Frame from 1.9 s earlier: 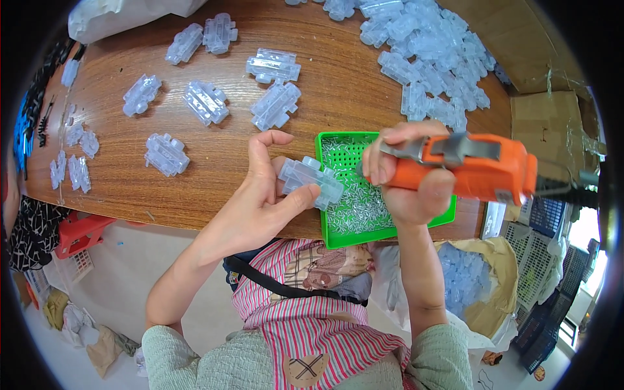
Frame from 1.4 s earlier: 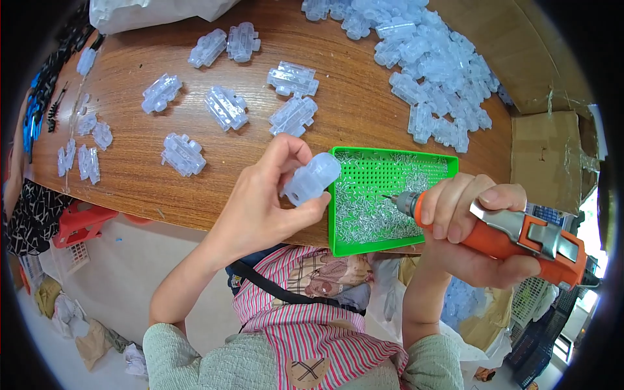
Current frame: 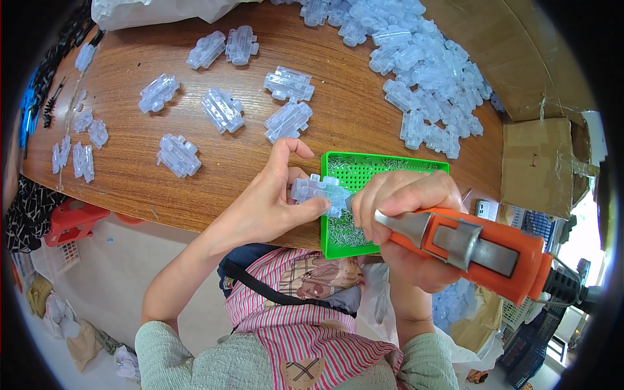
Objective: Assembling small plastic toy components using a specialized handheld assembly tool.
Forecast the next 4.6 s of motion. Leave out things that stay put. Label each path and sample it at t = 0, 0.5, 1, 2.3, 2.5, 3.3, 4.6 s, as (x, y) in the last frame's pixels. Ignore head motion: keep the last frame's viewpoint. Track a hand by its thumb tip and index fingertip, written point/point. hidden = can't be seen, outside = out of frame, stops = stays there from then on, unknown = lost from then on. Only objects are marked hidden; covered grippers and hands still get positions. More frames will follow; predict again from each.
orange electric screwdriver: (468, 248) (460, 176) (455, 167) (457, 191) (446, 179) (485, 251) (478, 173)
translucent blue plastic toy part: (321, 195) (321, 204) (322, 203) (320, 215) (320, 215) (322, 216) (258, 165)
left hand: (324, 202)/(308, 158) (321, 212)/(323, 174) (320, 208)/(319, 179) (313, 222)/(318, 182) (313, 224)/(314, 189) (320, 224)/(318, 194) (233, 130)/(203, 90)
right hand: (453, 292)/(390, 209) (479, 194)/(413, 140) (466, 184)/(402, 135) (478, 214)/(408, 156) (451, 199)/(384, 147) (459, 270)/(452, 212) (481, 184)/(456, 122)

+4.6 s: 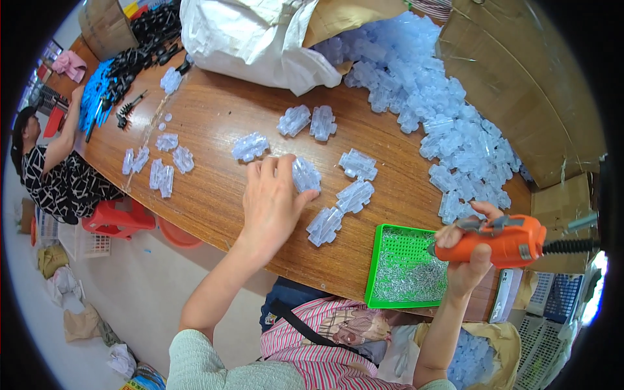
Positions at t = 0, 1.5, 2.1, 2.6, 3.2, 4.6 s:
orange electric screwdriver: (492, 242) (458, 107) stops
translucent blue plastic toy part: (325, 226) (354, 203) (355, 204) (442, 265) hidden hidden
translucent blue plastic toy part: (304, 175) (341, 153) (320, 156) (391, 249) (467, 312) hidden
translucent blue plastic toy part: (358, 165) (360, 166) (355, 164) (421, 251) (474, 317) hidden
translucent blue plastic toy part: (355, 196) (372, 197) (370, 213) (448, 282) hidden hidden
left hand: (307, 194)/(289, 156) (321, 171)/(351, 140) (324, 178)/(324, 149) (374, 257)/(385, 226) (442, 314)/(464, 292) (300, 242)/(315, 182)
right hand: (486, 249)/(476, 204) (373, 197)/(380, 178) (348, 232)/(376, 183) (427, 293)/(463, 250) (479, 355)/(496, 347) (472, 266)/(519, 239)

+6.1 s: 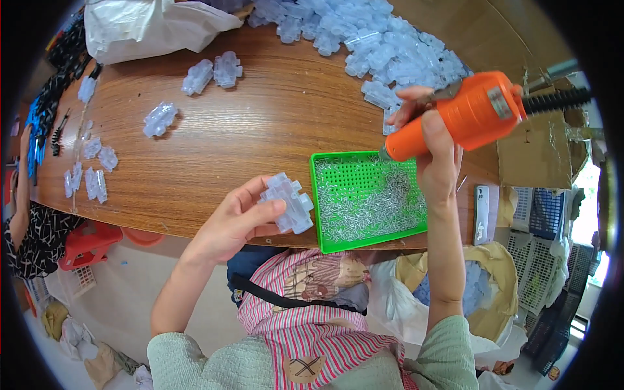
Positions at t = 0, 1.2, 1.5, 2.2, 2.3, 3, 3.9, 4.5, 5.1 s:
orange electric screwdriver: (458, 117) (465, 220) (449, 239) (433, 274) (429, 274) (445, 177) (458, 240) (450, 232) (435, 164)
translucent blue plastic toy part: (288, 203) (319, 217) (319, 217) (321, 216) (319, 218) (321, 223) (323, 223) (319, 224) (321, 232)
left hand: (282, 205)/(288, 184) (318, 219)/(313, 206) (319, 219)/(314, 206) (322, 217)/(315, 205) (322, 217)/(315, 205) (320, 226)/(314, 206) (320, 219)/(314, 208) (319, 222)/(317, 207) (321, 231)/(317, 210)
right hand: (419, 115)/(406, 94) (487, 234)/(420, 178) (493, 286)/(409, 215) (368, 273)/(346, 245) (360, 274)/(341, 247) (434, 185)/(396, 154) (463, 276)/(386, 215) (389, 244)/(341, 193) (412, 176)/(372, 150)

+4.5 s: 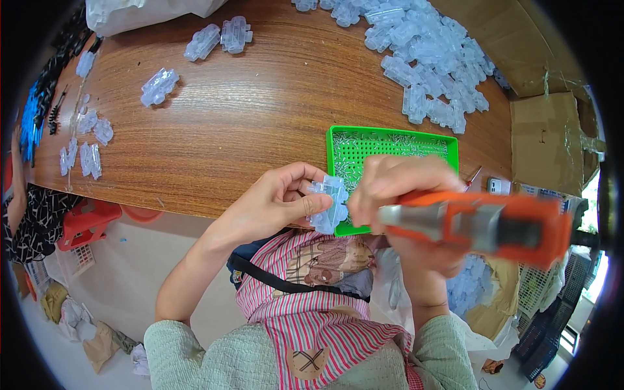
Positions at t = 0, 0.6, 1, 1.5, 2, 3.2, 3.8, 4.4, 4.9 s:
orange electric screwdriver: (478, 224) (458, 148) (459, 154) (491, 220) (463, 212) outside outside outside (460, 89)
green tray of screws: (390, 178) (390, 178) (390, 178) (390, 178) (390, 178) (413, 179) (403, 166) (391, 164) (391, 164)
translucent blue plastic toy part: (329, 204) (331, 212) (331, 213) (332, 212) (327, 208) (216, 135) stops
left hand: (328, 201)/(327, 184) (330, 211)/(326, 188) (330, 213)/(328, 190) (335, 209)/(327, 191) (336, 202)/(332, 185) (338, 127)/(331, 132) (343, 102)/(336, 103) (265, 57)/(254, 48) (205, 60)/(197, 13)
right hand: (426, 236)/(364, 168) (443, 157)/(395, 125) (441, 166)/(395, 124) (460, 232)/(405, 179) (400, 255)/(355, 171) (352, 209)/(343, 186) (381, 184)/(383, 171) (413, 186)/(416, 170) (436, 82)/(436, 50)

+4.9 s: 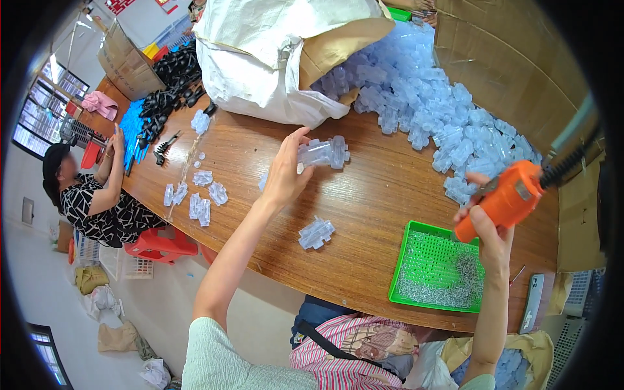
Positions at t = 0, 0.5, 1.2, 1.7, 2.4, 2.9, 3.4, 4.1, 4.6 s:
orange electric screwdriver: (500, 202) (526, 247) (488, 272) (504, 291) (496, 287) (495, 274) (486, 273) (491, 301) (479, 314)
translucent blue plastic toy part: (316, 153) (386, 239) (395, 263) (397, 260) (399, 261) (395, 274) stops
left hand: (311, 167)/(307, 128) (380, 257)/(385, 226) (390, 276)/(396, 237) (397, 270)/(401, 250) (401, 270)/(402, 251) (387, 281)/(396, 254) (387, 280)/(392, 261) (392, 278)/(393, 262) (389, 275)/(393, 257)
right hand: (471, 210)/(476, 179) (505, 244)/(489, 213) (475, 278)/(442, 247) (528, 329)/(484, 260) (483, 294)/(433, 254) (486, 296)/(447, 250) (474, 285)/(440, 248) (493, 336)/(449, 276) (419, 293)/(410, 274)

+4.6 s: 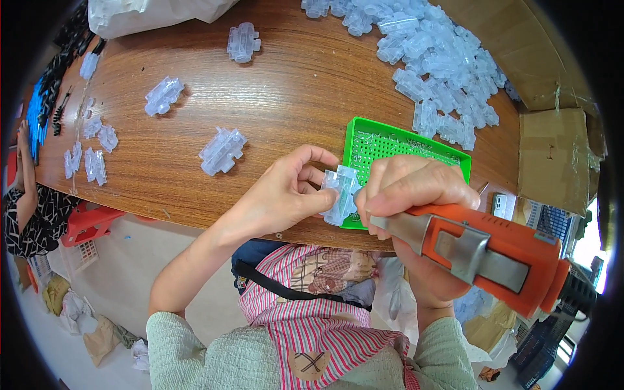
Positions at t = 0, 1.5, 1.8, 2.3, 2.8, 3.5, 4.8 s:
orange electric screwdriver: (473, 253) (497, 233) (477, 241) (509, 188) (492, 179) (477, 181) (502, 254)
translucent blue plastic toy part: (340, 195) (347, 204) (333, 191) (268, 131) stops
translucent blue plastic toy part: (243, 42) (243, 42) (243, 42) (243, 42) (315, 74) (347, 204) (349, 200)
left hand: (335, 195)/(337, 169) (343, 202)/(345, 179) (338, 181)/(330, 149) (269, 105)/(260, 104) (308, 66)/(293, 79) (340, 203)/(339, 178) (344, 200)/(343, 177)
right hand: (408, 244)/(377, 200) (447, 217)/(433, 204) (461, 270)/(394, 205) (531, 205)/(475, 145) (496, 193)/(447, 147) (479, 197)/(425, 149) (528, 320)/(468, 228)

